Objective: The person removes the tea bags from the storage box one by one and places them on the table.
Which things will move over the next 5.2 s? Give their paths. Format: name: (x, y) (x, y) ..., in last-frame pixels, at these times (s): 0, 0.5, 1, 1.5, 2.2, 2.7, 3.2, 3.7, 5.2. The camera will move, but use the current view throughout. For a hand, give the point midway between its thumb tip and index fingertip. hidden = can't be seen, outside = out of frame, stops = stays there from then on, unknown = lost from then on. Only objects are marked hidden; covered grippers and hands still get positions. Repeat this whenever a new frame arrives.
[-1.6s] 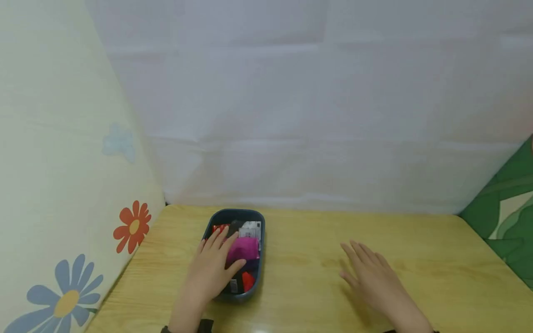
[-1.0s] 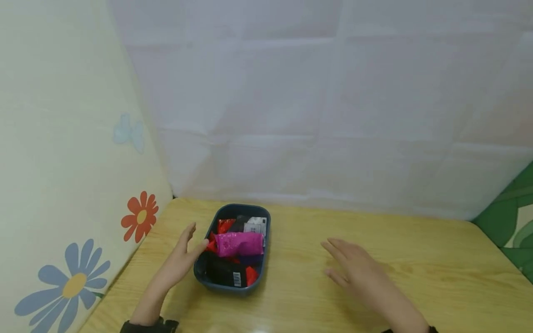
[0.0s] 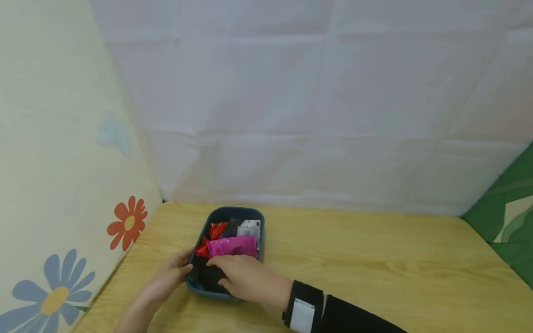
black tea sachet with orange label: (212, 277) (211, 276) (218, 266) (219, 270) (226, 272) (252, 242) (283, 229) (289, 237) (293, 238)
right hand: (224, 276) (226, 274) (239, 265) (235, 270) (237, 272) (272, 238) (302, 227) (305, 240) (212, 280)

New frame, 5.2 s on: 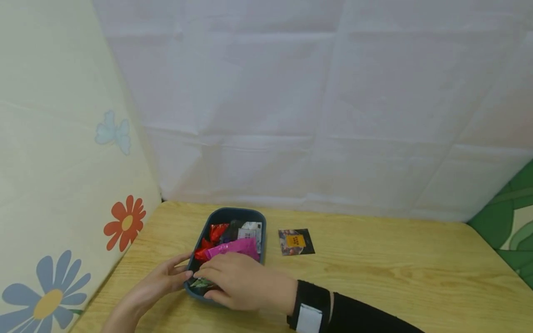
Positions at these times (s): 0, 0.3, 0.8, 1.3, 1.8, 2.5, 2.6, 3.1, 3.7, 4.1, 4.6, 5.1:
black tea sachet with green label: (202, 285) (199, 287) (199, 292) (199, 303) (233, 288) (295, 265) (304, 260) (329, 244) (334, 246) (340, 248) stops
magenta foil tea packet: (234, 248) (234, 248) (234, 248) (234, 248) (234, 248) (234, 248) (234, 248) (234, 248) (234, 248) (234, 248) (234, 248) (229, 257)
right hand: (211, 286) (212, 290) (210, 293) (215, 301) (252, 288) (316, 259) (323, 256) (342, 237) (346, 254) (330, 243) (284, 231) (252, 244)

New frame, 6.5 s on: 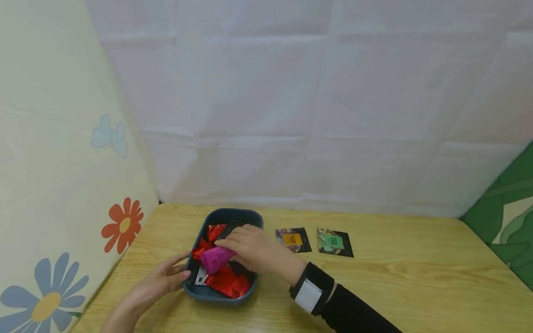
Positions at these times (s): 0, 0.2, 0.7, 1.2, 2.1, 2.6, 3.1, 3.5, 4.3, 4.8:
magenta foil tea packet: (220, 256) (224, 250) (274, 223) (326, 230) (375, 237) (377, 243) (378, 242) (375, 238) stops
right hand: (234, 253) (240, 244) (290, 222) (340, 229) (387, 231) (392, 236) (387, 231) (356, 224) (287, 223) (251, 232)

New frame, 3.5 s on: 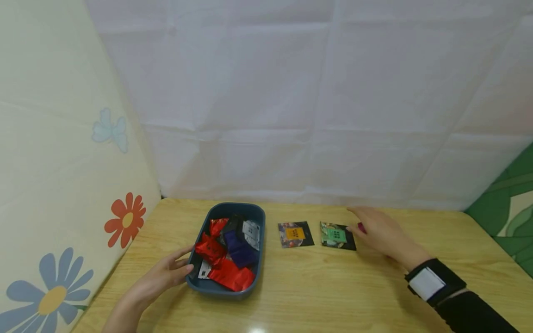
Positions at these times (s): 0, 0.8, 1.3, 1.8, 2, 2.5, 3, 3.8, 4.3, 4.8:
black and white tea packet: (247, 230) (247, 230) (247, 230) (239, 227) (239, 227) (235, 228) (239, 226) (289, 232) (337, 235) (380, 235)
right hand: (359, 218) (289, 218) (253, 227) (246, 228) (246, 229) (237, 227) (243, 226) (292, 231) (341, 233) (383, 234)

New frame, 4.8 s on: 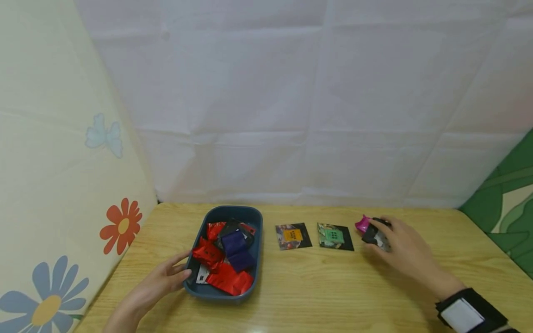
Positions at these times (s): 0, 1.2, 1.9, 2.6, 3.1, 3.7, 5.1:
black and white tea packet: (377, 235) (422, 241) (428, 247) (436, 255) stops
right hand: (380, 234) (431, 237) unknown

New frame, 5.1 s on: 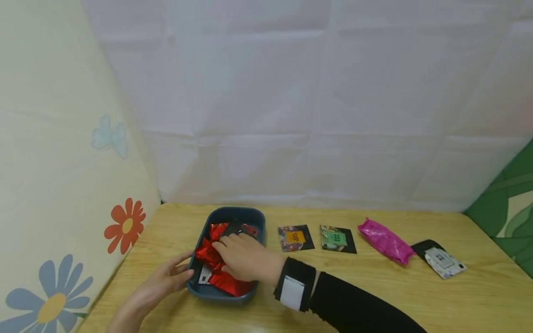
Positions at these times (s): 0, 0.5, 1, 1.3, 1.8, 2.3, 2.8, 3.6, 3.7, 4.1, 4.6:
red foil tea packet: (208, 254) (202, 255) (200, 256) (199, 255) (200, 245) (217, 246) (260, 249) (288, 267) stops
right hand: (229, 258) (216, 256) (215, 251) (215, 253) (211, 243) (225, 241) (264, 246) (295, 266) stops

